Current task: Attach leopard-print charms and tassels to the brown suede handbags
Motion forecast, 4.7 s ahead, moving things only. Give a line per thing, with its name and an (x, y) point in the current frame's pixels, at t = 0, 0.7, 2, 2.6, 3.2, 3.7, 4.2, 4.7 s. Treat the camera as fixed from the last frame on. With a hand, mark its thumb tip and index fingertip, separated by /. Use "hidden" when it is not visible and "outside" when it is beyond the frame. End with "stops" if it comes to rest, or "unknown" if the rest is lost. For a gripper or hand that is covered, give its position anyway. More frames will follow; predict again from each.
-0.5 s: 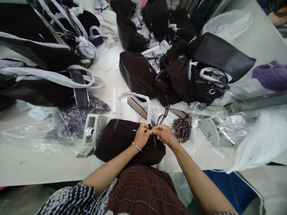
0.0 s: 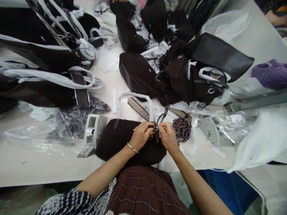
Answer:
brown suede handbag: (128, 142) (128, 142) (128, 143) (128, 143) (129, 144) (127, 137) (135, 132) outside
leopard-print charm with braided tassel: (154, 136) (162, 138) (157, 137) (156, 137) (156, 137) (151, 134) (142, 123) hidden
left hand: (150, 129)/(153, 127) (159, 132)/(157, 134) (154, 130)/(154, 133) (153, 131)/(153, 136) (153, 131)/(153, 137) (142, 131)/(147, 124) (105, 121)/(105, 113) (94, 118)/(94, 112)
right hand: (159, 127)/(159, 128) (162, 131)/(161, 128) (159, 129)/(158, 128) (156, 130)/(155, 130) (156, 131)/(155, 132) (159, 133)/(160, 129) (152, 129)/(151, 126) outside

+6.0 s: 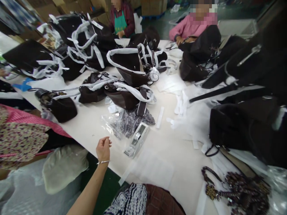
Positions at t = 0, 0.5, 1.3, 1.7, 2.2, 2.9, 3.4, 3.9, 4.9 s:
brown suede handbag: hidden (163, 151) (164, 168) (170, 175) (166, 170) (166, 170) (166, 170) (166, 170) (160, 165)
leopard-print charm with braided tassel: (211, 189) (211, 189) (212, 190) (230, 198) (213, 197) (207, 199) outside outside outside

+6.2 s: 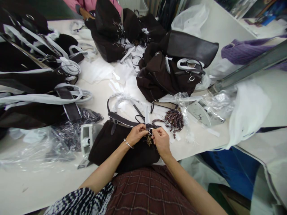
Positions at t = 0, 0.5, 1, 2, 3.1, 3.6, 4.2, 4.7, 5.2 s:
leopard-print charm with braided tassel: (149, 139) (150, 139) (149, 141) (146, 143) (143, 133) (139, 135) stops
clear packet of plastic ties: (184, 108) (184, 108) (184, 108) (184, 108) (184, 108) (188, 114) (193, 114) stops
thin plastic tie: hidden hidden hidden hidden hidden hidden (177, 135) (152, 140) (149, 147)
left hand: (149, 132)/(146, 131) (148, 131)/(145, 132) (147, 132)/(145, 134) (145, 137)/(145, 133) (145, 134)/(146, 129) (184, 140)/(180, 132) (181, 146)/(180, 152) (149, 143)/(149, 152) (147, 145)/(146, 153)
right hand: (154, 128)/(155, 133) (154, 129)/(155, 134) (152, 131)/(153, 137) (148, 137)/(151, 138) (185, 129)/(192, 126) (184, 130)/(186, 132) (187, 122)/(186, 126) (195, 123)/(201, 118) (151, 146)/(150, 148)

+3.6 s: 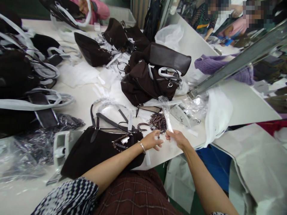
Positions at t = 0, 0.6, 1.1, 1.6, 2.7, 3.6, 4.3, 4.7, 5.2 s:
thin plastic tie: hidden (158, 137) (133, 144) (129, 151) (130, 141) stops
left hand: (164, 142)/(162, 134) (161, 147)/(161, 153) (129, 147)/(129, 156) (127, 149)/(127, 158) (127, 138)/(128, 139) (126, 142)/(127, 139) (128, 139)/(129, 142) (126, 139)/(125, 143) (128, 137)/(129, 135)
right hand: (166, 131)/(167, 134) (168, 124)/(168, 128) (174, 125)/(179, 120) (132, 150)/(130, 152) (135, 142)/(135, 145) (133, 141)/(133, 144) (131, 141)/(131, 143) (129, 141)/(127, 140) (129, 140)/(128, 141)

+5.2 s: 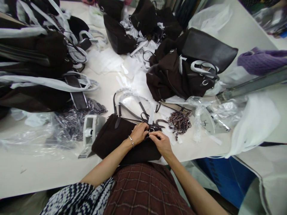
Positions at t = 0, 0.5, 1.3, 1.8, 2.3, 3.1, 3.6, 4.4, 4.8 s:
leopard-print charm with braided tassel: (147, 136) (148, 137) (143, 140) (144, 140) (147, 138) (148, 137) stops
right hand: (151, 135)/(150, 136) (152, 137)/(152, 139) (152, 136)/(152, 138) (151, 134)/(151, 137) (154, 133)/(153, 131) (154, 131)/(153, 129) (153, 131)/(151, 131) (154, 133)/(152, 130) (154, 133)/(152, 133)

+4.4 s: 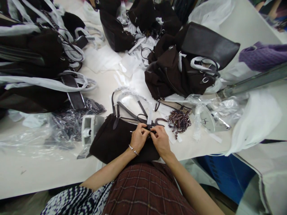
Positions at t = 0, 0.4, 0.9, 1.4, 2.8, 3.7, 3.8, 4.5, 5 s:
left hand: (147, 131)/(146, 127) (148, 132)/(149, 134) (145, 131)/(146, 133) (147, 133)/(147, 135) (151, 131)/(150, 133) (151, 130)/(150, 132) (149, 129)/(149, 131) (157, 130)/(155, 134) (154, 129)/(153, 132)
right hand: (153, 132)/(151, 130) (153, 132)/(151, 133) (154, 130)/(152, 127) (153, 131)/(152, 127) (155, 131)/(154, 127) (156, 128)/(155, 130) (157, 128)/(156, 128) (165, 122)/(163, 124) (160, 127)/(160, 126)

